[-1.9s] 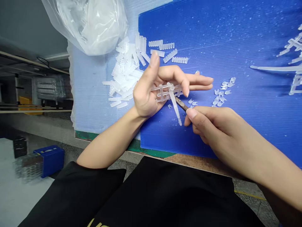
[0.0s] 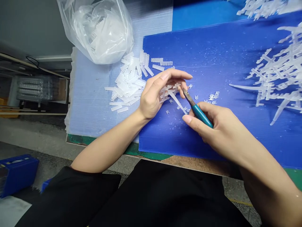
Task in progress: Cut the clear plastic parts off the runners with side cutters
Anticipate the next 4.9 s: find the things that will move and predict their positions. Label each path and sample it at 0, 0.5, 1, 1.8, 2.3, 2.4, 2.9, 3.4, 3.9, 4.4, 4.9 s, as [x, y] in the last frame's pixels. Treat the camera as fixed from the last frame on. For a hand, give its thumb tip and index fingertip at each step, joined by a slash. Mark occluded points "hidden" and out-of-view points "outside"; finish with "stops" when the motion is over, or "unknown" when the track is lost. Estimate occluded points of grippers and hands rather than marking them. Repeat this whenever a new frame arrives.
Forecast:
teal-handled side cutters: [196, 108] outside outside [245, 98] [214, 86] [202, 94] [232, 90] [179, 127] [172, 131] stops
clear plastic runner: [171, 93] outside hidden hidden hidden hidden hidden hidden hidden hidden hidden
clear plastic runner: [260, 90] [260, 90] [267, 85] [195, 104] [169, 113] [168, 114] [162, 104] [155, 91] [165, 107] [165, 109] [166, 113]
left hand: [172, 71]/[190, 79] [268, 106]/[267, 76] [248, 91]/[242, 91] [192, 89]/[235, 73] [144, 54]/[175, 63] [141, 54]/[179, 61] [214, 142]/[210, 88] [130, 54]/[173, 69] [131, 73]/[198, 95] [122, 67]/[195, 102] [126, 67]/[200, 110]
right hand: [182, 115]/[195, 124] outside outside [191, 109]/[205, 106] [179, 109]/[194, 99] [171, 119]/[186, 104] [185, 105]/[201, 104] [180, 123]/[176, 140] [174, 135]/[176, 148] [170, 136]/[167, 146] [173, 137]/[175, 150]

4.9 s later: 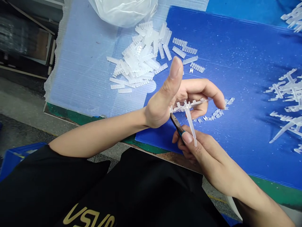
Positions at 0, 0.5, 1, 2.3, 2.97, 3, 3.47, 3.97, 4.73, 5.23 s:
teal-handled side cutters: [179, 129] [186, 127] [184, 127] [185, 135] [184, 135] [185, 135] [189, 121] [246, 97] [250, 123] [192, 121]
clear plastic runner: [187, 107] [189, 97] [188, 103] [180, 104] [180, 107] [181, 107] [186, 98] [204, 86] [198, 98] [173, 76]
left hand: [167, 25]/[227, 113] [176, 34]/[222, 89] [187, 55]/[213, 98] unknown
right hand: [183, 135]/[178, 148] [185, 131]/[174, 136] [186, 133]/[172, 138] [179, 153]/[170, 142] [181, 150]/[179, 154] [181, 149]/[179, 155] [190, 128]/[184, 140] [220, 102]/[229, 97] [227, 108]/[219, 101] [199, 118]/[185, 127]

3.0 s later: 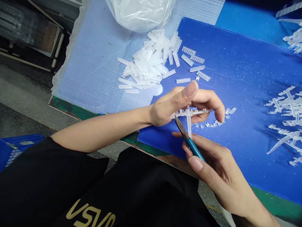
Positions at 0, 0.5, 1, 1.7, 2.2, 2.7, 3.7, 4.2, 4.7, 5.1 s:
teal-handled side cutters: [189, 140] [193, 127] [249, 110] [252, 134] [196, 128] [199, 128] [197, 129] [203, 125] stops
clear plastic runner: [189, 113] [193, 105] [211, 96] [204, 106] [185, 85] [204, 103] [199, 108] [198, 104] [197, 108] [195, 106]
left hand: [204, 63]/[220, 123] [205, 55]/[220, 111] [228, 81]/[226, 80] [228, 62]/[226, 104] outside/[216, 82] [208, 41]/[226, 115] [189, 48]/[216, 115] [189, 49]/[213, 110] [192, 61]/[212, 118] [194, 68]/[211, 118]
right hand: [186, 153]/[182, 158] [195, 134]/[187, 145] [225, 112]/[233, 107] [232, 119]/[224, 111] [204, 125]/[189, 132] [200, 135]/[185, 123] [201, 125]/[198, 147] [206, 129]/[193, 141] [208, 132]/[190, 137] [207, 126]/[197, 142]

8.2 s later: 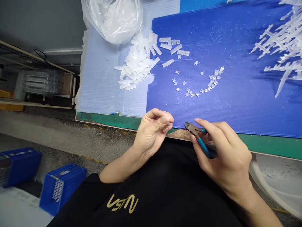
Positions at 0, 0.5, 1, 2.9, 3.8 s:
teal-handled side cutters: [199, 136] [192, 134] [194, 132] [252, 106] [204, 118]
left hand: [171, 116]/[164, 120] [173, 121]/[166, 123] [176, 119]/[167, 122] [183, 90]/[185, 92] [188, 98]/[182, 101]
right hand: [195, 135]/[195, 120] [189, 134]/[192, 113] [190, 133]/[193, 111] [229, 112]/[239, 93] [200, 121]/[207, 90]

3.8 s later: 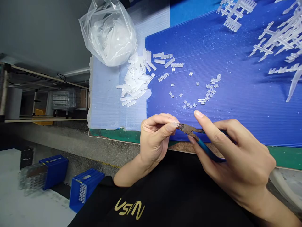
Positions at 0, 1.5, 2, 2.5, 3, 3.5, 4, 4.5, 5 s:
teal-handled side cutters: [199, 137] [214, 125] [212, 124] [247, 84] [238, 63] [239, 69] [209, 88] [207, 87] [199, 93]
small clear plastic clip: [179, 126] [189, 130] [196, 136] hidden hidden hidden hidden hidden hidden
small clear plastic clip: hidden hidden hidden hidden hidden hidden [179, 95] [184, 98] [185, 109]
left hand: [178, 123]/[173, 125] [188, 127]/[184, 130] [191, 136]/[193, 133] [173, 102]/[177, 99] [170, 97]/[173, 95] [175, 103]/[177, 100] [175, 96]/[176, 90] [184, 100]/[183, 93] [182, 113]/[186, 106]
right hand: [198, 137]/[198, 111] [193, 134]/[192, 130] [193, 139]/[193, 140] [219, 89]/[221, 89] [226, 68]/[217, 68] [226, 74]/[221, 71] [186, 100]/[185, 89] [181, 103]/[187, 100] [181, 109]/[189, 113]

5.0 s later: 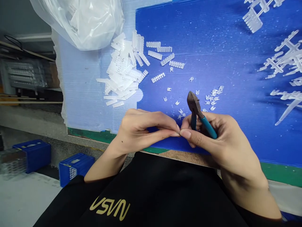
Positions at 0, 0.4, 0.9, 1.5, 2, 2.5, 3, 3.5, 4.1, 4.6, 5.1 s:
teal-handled side cutters: [199, 117] [201, 113] [206, 111] [196, 121] [191, 133] [191, 134] [209, 127] [222, 122] [222, 122] [197, 127] [195, 128]
small clear plastic clip: [180, 133] [180, 132] [181, 128] [174, 121] [171, 124] [170, 125] [179, 112] hidden hidden hidden hidden
small clear plastic clip: [165, 99] [165, 99] [165, 99] [165, 99] [165, 99] [165, 99] [165, 99] [166, 100] [167, 100] [180, 114] [177, 116]
left hand: [176, 134]/[183, 133] [177, 135]/[179, 131] [176, 128]/[186, 125] [174, 121]/[172, 119] [167, 124]/[169, 120] [166, 124]/[169, 120] [174, 116]/[181, 115] [161, 101]/[170, 98] [162, 102]/[166, 103] [180, 111]/[177, 110] [176, 113]/[172, 113]
right hand: [176, 134]/[184, 137] [178, 132]/[188, 138] [178, 129]/[185, 128] [185, 126]/[186, 112] [189, 132]/[188, 108] [190, 133]/[188, 109] [200, 127]/[204, 107] [209, 121]/[219, 98] [209, 119]/[215, 101] [193, 125]/[194, 105] [191, 127]/[193, 104]

